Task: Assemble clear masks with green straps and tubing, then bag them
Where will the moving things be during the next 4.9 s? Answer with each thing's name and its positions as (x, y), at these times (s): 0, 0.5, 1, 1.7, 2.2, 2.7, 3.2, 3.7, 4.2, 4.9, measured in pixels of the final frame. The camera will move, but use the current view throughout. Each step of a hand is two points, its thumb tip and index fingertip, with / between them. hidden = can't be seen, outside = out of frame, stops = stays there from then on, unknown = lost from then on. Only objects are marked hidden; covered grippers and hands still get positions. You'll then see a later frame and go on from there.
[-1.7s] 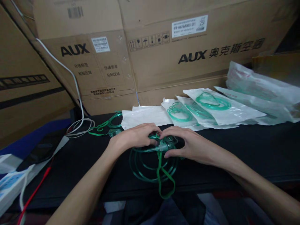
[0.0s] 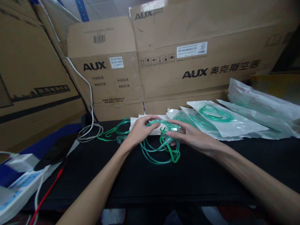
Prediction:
clear mask with green strap and coiled tubing: (163, 140) (163, 141) (175, 127) (177, 129) (180, 116) (180, 117) (185, 153) (185, 159) (185, 160) (184, 163)
white pouch with clear front: (152, 124) (152, 124) (151, 123) (152, 122) (154, 119) (157, 135) (160, 132) (160, 134) (159, 135) (159, 132)
left hand: (159, 123)/(161, 121) (150, 118)/(156, 117) (154, 136)/(158, 131) (150, 133)/(155, 132) (135, 115)/(138, 114) (140, 126)/(148, 127) (160, 152)/(161, 153) (155, 152)/(157, 154) (158, 142)/(152, 148) (160, 134)/(161, 136)
right hand: (166, 133)/(162, 122) (167, 132)/(164, 122) (182, 117)/(180, 117) (179, 120)/(181, 116) (189, 111)/(190, 111) (188, 112)/(189, 111) (194, 143)/(194, 135) (193, 146)/(190, 139) (193, 146)/(190, 141) (188, 150)/(185, 145)

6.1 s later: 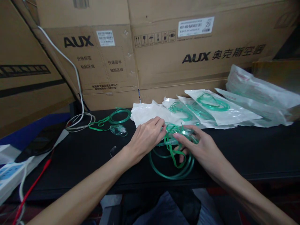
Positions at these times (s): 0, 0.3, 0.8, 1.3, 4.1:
clear mask with green strap and coiled tubing: (174, 148) (170, 144) (166, 143) (165, 146) hidden
white pouch with clear front: (153, 117) (148, 115) (151, 109) (153, 109) (156, 117)
left hand: (163, 128)/(163, 128) (163, 126)/(167, 121) (165, 123)/(166, 121) (169, 130)/(171, 128) (171, 127)/(172, 127)
right hand: (173, 134)/(177, 130) (171, 133)/(169, 131) (167, 133)/(169, 128) (164, 130)/(169, 131) unknown

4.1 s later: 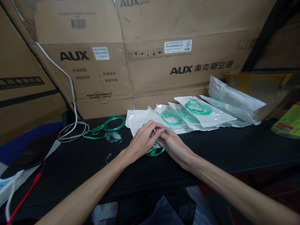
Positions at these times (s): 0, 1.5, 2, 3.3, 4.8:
clear mask with green strap and coiled tubing: hidden (152, 123) (148, 125) (166, 102) (194, 98)
white pouch with clear front: (149, 122) (156, 127) (155, 132) (175, 110) (204, 105)
left hand: (163, 131)/(164, 131) (166, 134)/(168, 135) (167, 135)/(167, 137) (156, 130)/(156, 132) (163, 139)/(163, 140)

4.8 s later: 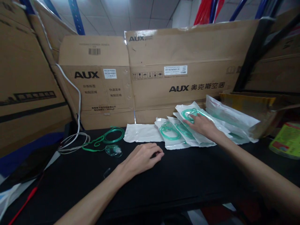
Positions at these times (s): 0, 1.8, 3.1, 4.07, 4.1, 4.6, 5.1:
clear green-tinted mask: (113, 151) hidden (132, 157) (148, 159) (147, 159) (145, 162) (145, 162)
small metal nose clip: (107, 172) (107, 172) hidden (141, 161) (141, 162) (137, 163) (138, 164)
right hand: (184, 119)/(190, 117) (144, 148)/(144, 152) (129, 167)/(127, 151) (150, 163)/(143, 157) (150, 163)/(143, 157) (148, 166)/(142, 159) (149, 167)/(142, 160)

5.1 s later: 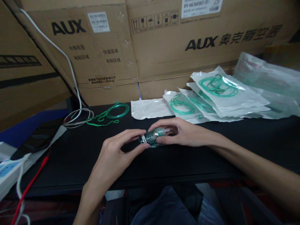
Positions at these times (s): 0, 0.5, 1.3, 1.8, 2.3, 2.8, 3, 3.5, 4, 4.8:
clear green-tinted mask: (152, 137) (152, 138) (153, 135) (161, 144) (164, 152) (162, 153) (161, 152) (160, 152) (162, 155) (163, 160)
small metal nose clip: (143, 139) (143, 140) (142, 135) (147, 133) (154, 142) (154, 142) (154, 142) (154, 146) (155, 147) (158, 150)
left hand: (147, 145)/(147, 133) (148, 146)/(147, 134) (145, 140)/(143, 131) (149, 140)/(153, 143) (153, 147)/(154, 161) (153, 146)/(153, 164) (152, 145)/(152, 163) (150, 146)/(151, 158) (151, 148)/(153, 154) (154, 150)/(153, 162)
right hand: (157, 143)/(148, 134) (158, 145)/(147, 135) (159, 142)/(148, 132) (154, 152)/(149, 138) (160, 154)/(155, 149) (159, 156)/(152, 153) (158, 158)/(153, 149) (162, 150)/(157, 141) (162, 146)/(155, 147) (161, 153)/(159, 151)

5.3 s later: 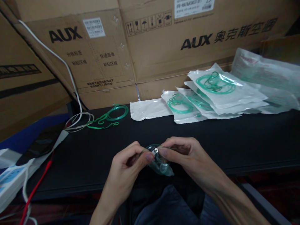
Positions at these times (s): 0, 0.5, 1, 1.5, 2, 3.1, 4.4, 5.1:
clear green-tinted mask: (159, 161) (159, 162) (159, 156) (158, 152) (162, 161) (159, 164) (160, 159) (160, 161)
small metal nose clip: (155, 151) (155, 153) (157, 148) (156, 146) (159, 152) (157, 164) (155, 154) (155, 158)
left hand: (151, 152)/(149, 166) (151, 150)/(143, 167) (152, 146)/(146, 142) (152, 149)/(154, 145) (154, 154)/(155, 146) (155, 165)/(157, 162) (153, 157)/(150, 159) (158, 162)/(149, 168)
right hand: (157, 155)/(155, 153) (155, 156)/(152, 155) (159, 148)/(156, 151) (156, 150)/(153, 147) (160, 152)/(157, 156) (157, 163)/(155, 168) (157, 155)/(154, 158) (157, 158)/(152, 160)

